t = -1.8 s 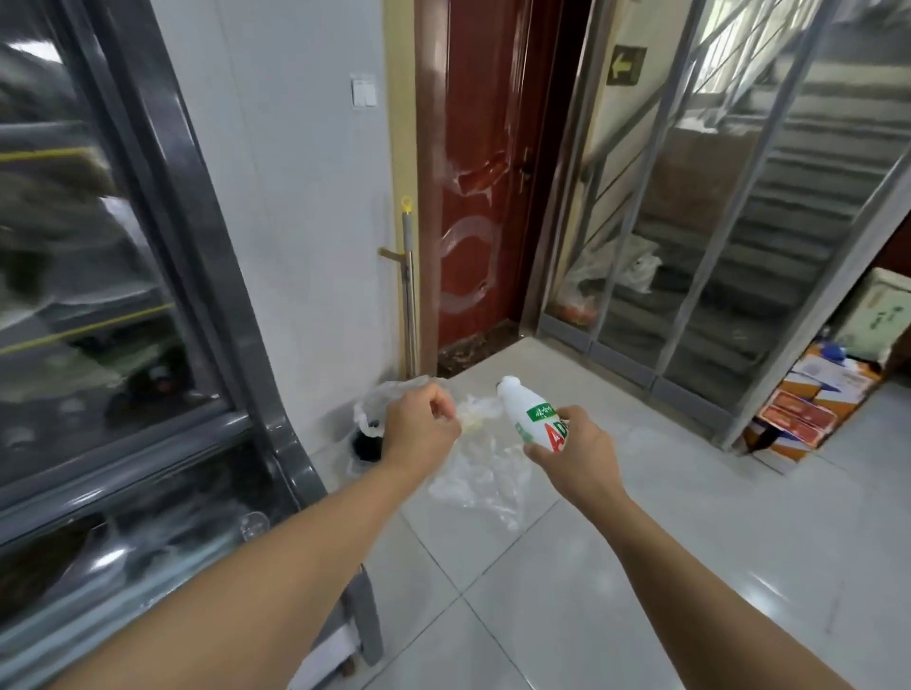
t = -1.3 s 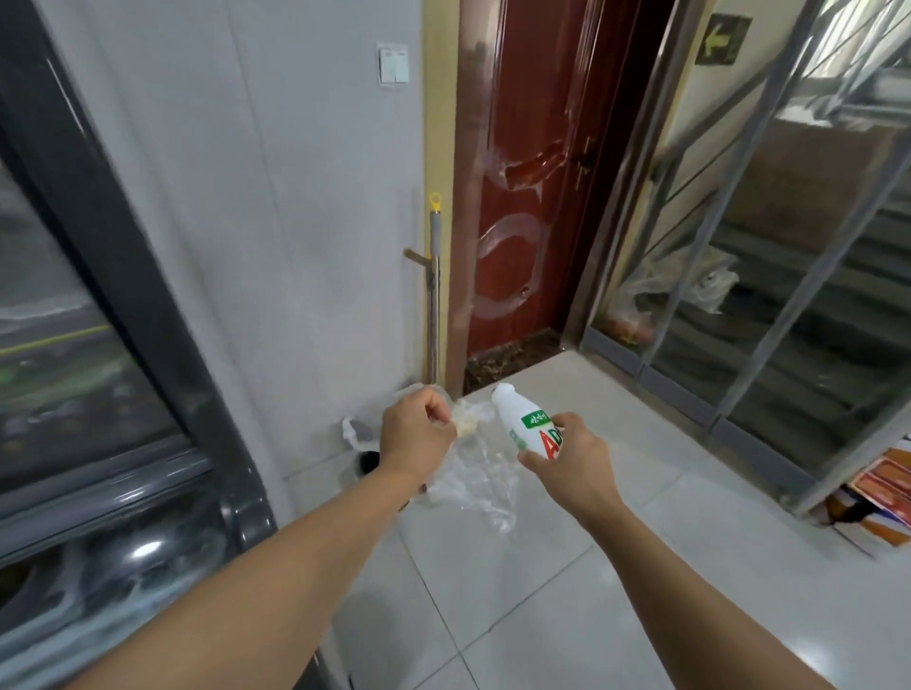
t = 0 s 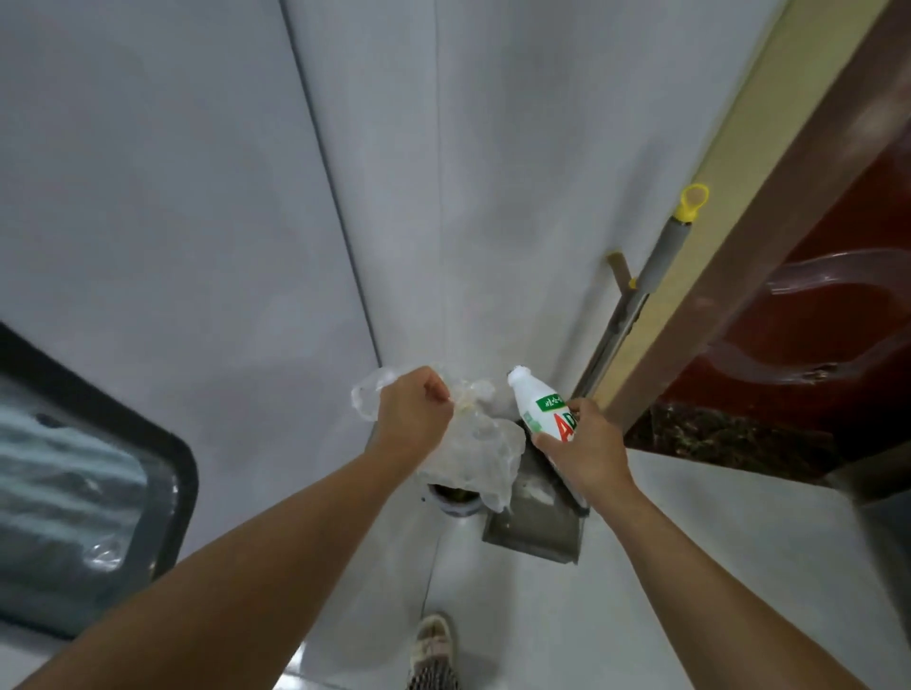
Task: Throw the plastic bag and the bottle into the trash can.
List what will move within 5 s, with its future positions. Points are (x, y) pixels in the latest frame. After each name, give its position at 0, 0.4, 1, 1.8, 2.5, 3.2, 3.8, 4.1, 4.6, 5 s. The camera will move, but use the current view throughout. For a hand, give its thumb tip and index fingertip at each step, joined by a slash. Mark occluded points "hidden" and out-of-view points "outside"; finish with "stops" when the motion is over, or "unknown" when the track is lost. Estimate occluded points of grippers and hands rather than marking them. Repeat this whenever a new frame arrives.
clear plastic bag: (470, 444) (452, 417) (453, 439) (461, 458) (450, 468) stops
small white AD drink bottle: (544, 408) (512, 390) (498, 420) (495, 459) (463, 465) (466, 476) stops
left hand: (440, 404)/(447, 401) (424, 385)/(431, 382) (438, 420)/(441, 420) (459, 465)/(463, 466) (439, 479)/(442, 471) (440, 463)/(441, 453) (427, 404)/(421, 390) (425, 388)/(416, 372) (422, 363)/(402, 336) (437, 376)/(398, 346)
right hand: (530, 433)/(564, 406) (499, 409)/(527, 388) (491, 432)/(511, 418) (491, 469)/(504, 456) (463, 477)/(471, 459) (469, 462)/(480, 440) (467, 405)/(483, 380) (461, 390)/(481, 356) (460, 358)/(482, 309) (478, 372)/(490, 307)

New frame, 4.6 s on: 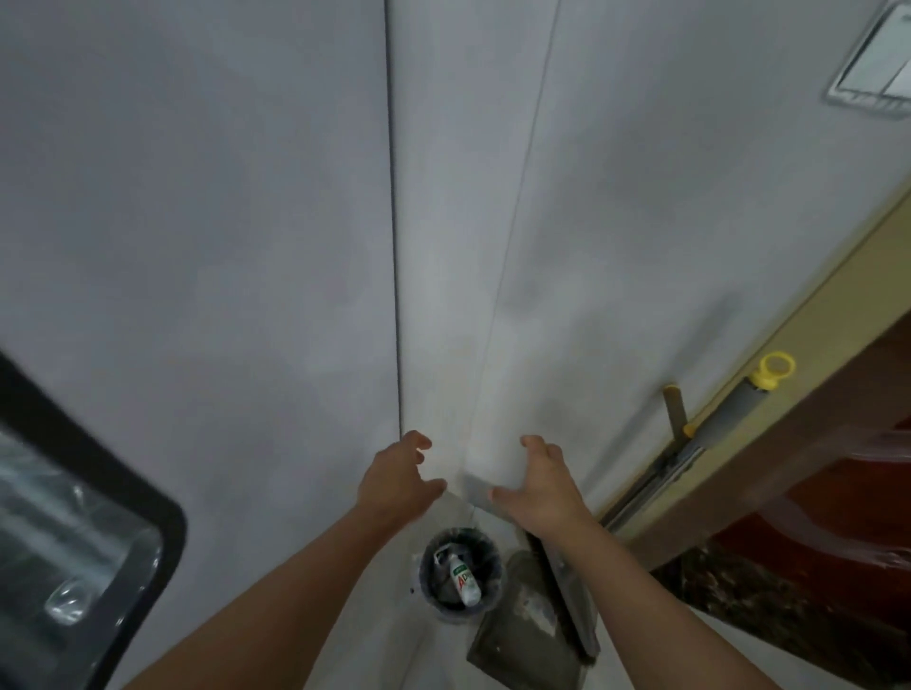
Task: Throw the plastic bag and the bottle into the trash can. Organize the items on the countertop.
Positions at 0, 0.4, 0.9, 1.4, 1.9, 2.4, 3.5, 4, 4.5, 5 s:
left hand: (445, 478)/(429, 442) (458, 513)/(423, 466) (343, 653)/(280, 592) outside unknown
right hand: (486, 484)/(520, 431) (504, 521)/(530, 441) (422, 627)/(438, 497) outside unknown

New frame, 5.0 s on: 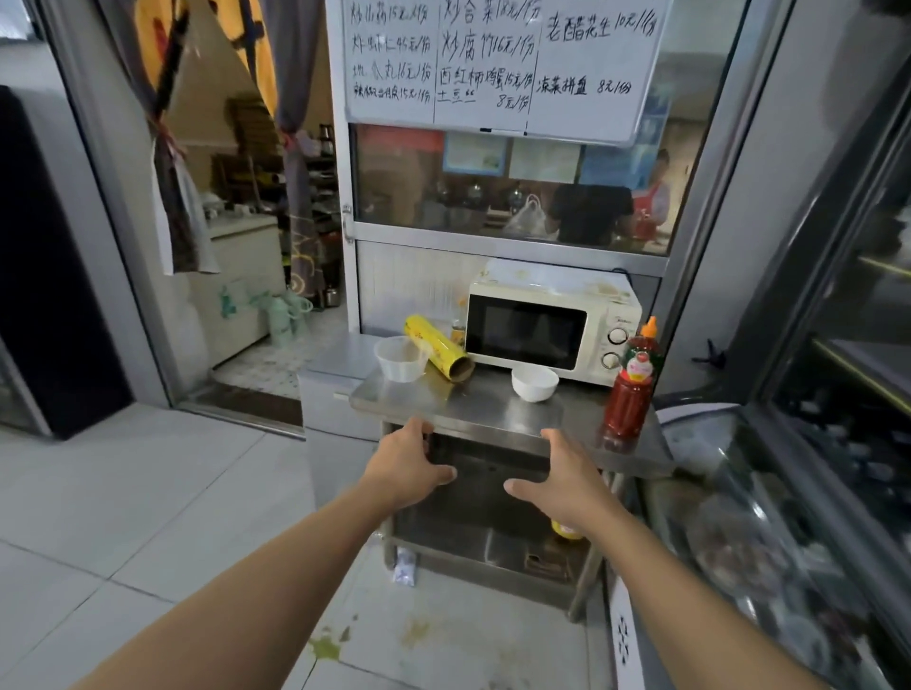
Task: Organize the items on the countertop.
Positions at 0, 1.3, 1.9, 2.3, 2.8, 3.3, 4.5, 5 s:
yellow cling film roll: (438, 349) (438, 349) (438, 349) (436, 345) (439, 345) (440, 325) (424, 300) (423, 298)
left hand: (457, 467)/(432, 425) (416, 339)/(404, 329) (421, 337)/(414, 326) (427, 335)/(425, 322) (432, 337)/(431, 322) (430, 317)/(429, 300) (410, 282)/(407, 267) (413, 284)/(408, 268)
right hand: (503, 477)/(541, 425) (447, 344)/(468, 331) (444, 358)/(473, 343) (435, 365)/(471, 350) (441, 361)/(468, 350) (442, 326)/(468, 309) (409, 261)/(431, 249) (414, 256)/(439, 243)

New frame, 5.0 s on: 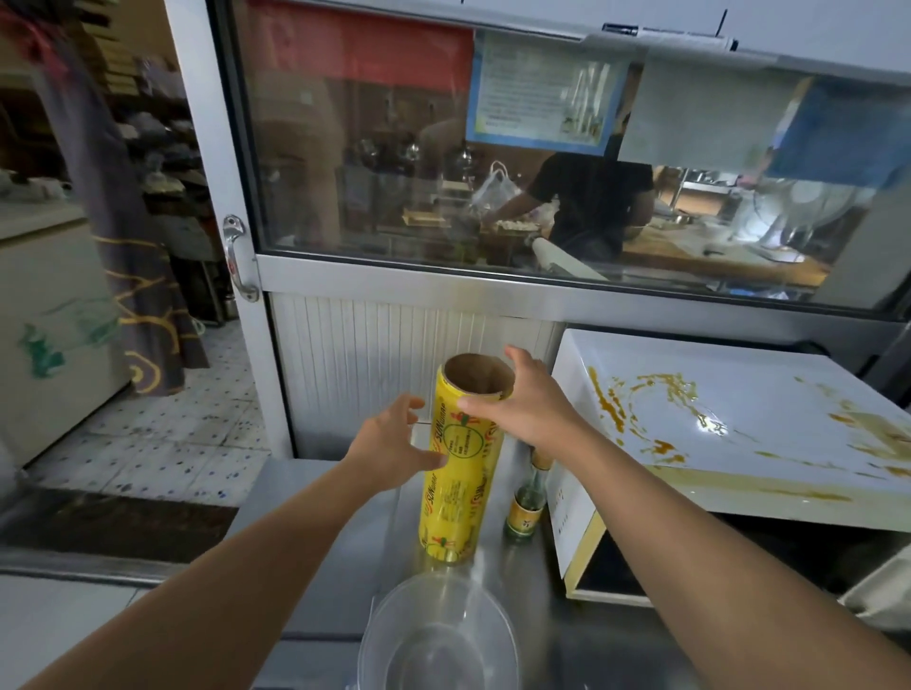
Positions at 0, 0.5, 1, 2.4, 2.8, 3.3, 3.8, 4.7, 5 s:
yellow cling film roll: (460, 462) (461, 461) (461, 461) (505, 377) (524, 376) stops
left hand: (448, 458)/(422, 400) (437, 495)/(401, 425) (441, 456)/(421, 395) (516, 364)/(508, 314) (540, 365)/(525, 321) (543, 369)/(524, 326) (533, 374)/(517, 329) (473, 483)/(498, 425) (502, 592)/(542, 508)
right hand: (456, 398)/(504, 340) (490, 433)/(538, 362) (477, 403)/(533, 363) (552, 309)/(544, 311) (568, 309)/(565, 305) (571, 312)/(567, 309) (577, 301)/(586, 299) (521, 494)/(605, 492) (559, 627)/(692, 664)

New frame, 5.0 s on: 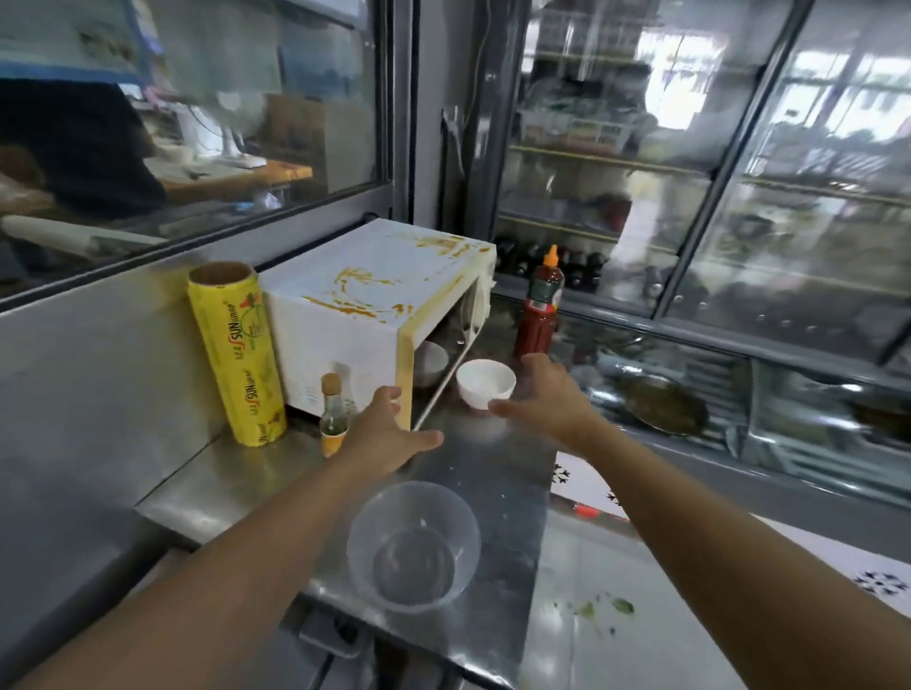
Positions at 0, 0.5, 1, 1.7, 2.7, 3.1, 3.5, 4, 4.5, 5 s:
red ketchup bottle with orange cap: (539, 310) (539, 310) (539, 310) (542, 303) (549, 291) (552, 271) (526, 251) (378, 274) (210, 344) (209, 387)
left hand: (444, 433)/(400, 388) (517, 383)/(481, 345) (548, 324)/(513, 299) (536, 330)/(506, 306) (533, 324)/(500, 298) (528, 317)/(483, 287) (499, 327)/(445, 296) (369, 375)/(292, 341) (200, 449)/(125, 413) (204, 465)/(150, 428)
right hand: (486, 402)/(519, 360) (548, 367)/(577, 332) (561, 316)/(580, 293) (531, 313)/(547, 284) (532, 296)/(548, 273) (533, 276)/(546, 248) (509, 250)/(509, 218) (355, 276)/(350, 232) (173, 360)/(213, 298) (178, 406)/(220, 354)

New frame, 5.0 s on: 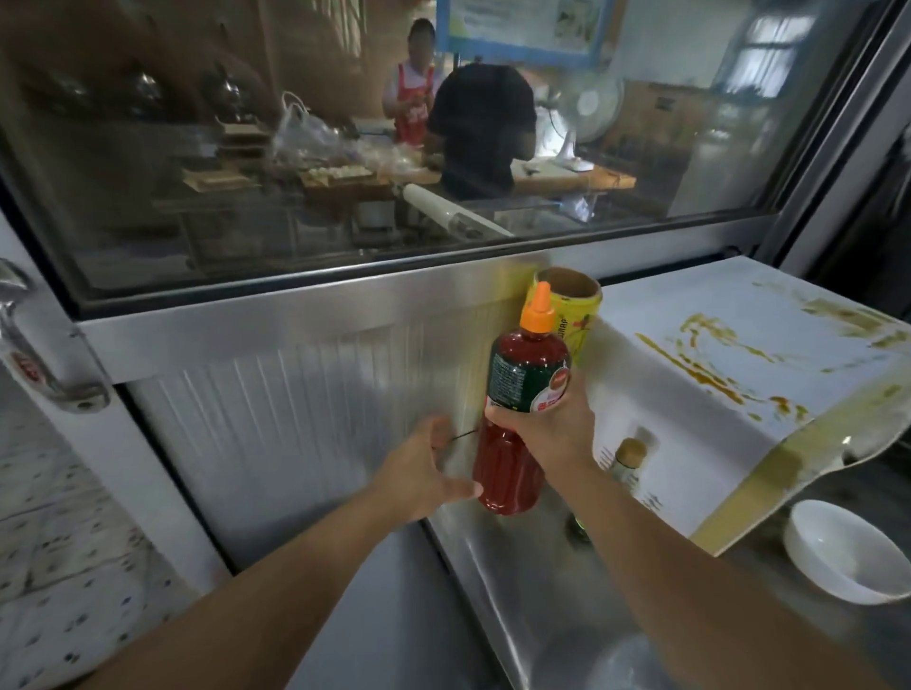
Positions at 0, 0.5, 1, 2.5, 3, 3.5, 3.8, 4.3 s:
red ketchup bottle with orange cap: (522, 410) (496, 411) (501, 411) (484, 392) stops
small glass bottle with gold cap: (612, 484) (612, 484) (612, 484) (612, 484) (612, 484) (612, 484) (610, 490) (581, 496)
left hand: (482, 486)/(450, 415) (465, 481)/(433, 420) (482, 482)/(449, 420) (492, 432)/(459, 406) (509, 455)/(453, 414) (613, 497)/(582, 443) (633, 486)/(614, 469) (596, 476)/(582, 462)
right hand: (485, 412)/(538, 371) (462, 416)/(511, 378) (479, 424)/(522, 381) (538, 431)/(573, 378) (560, 435)/(595, 380) (646, 493)/(683, 431) (654, 511)/(688, 453) (617, 509)/(652, 456)

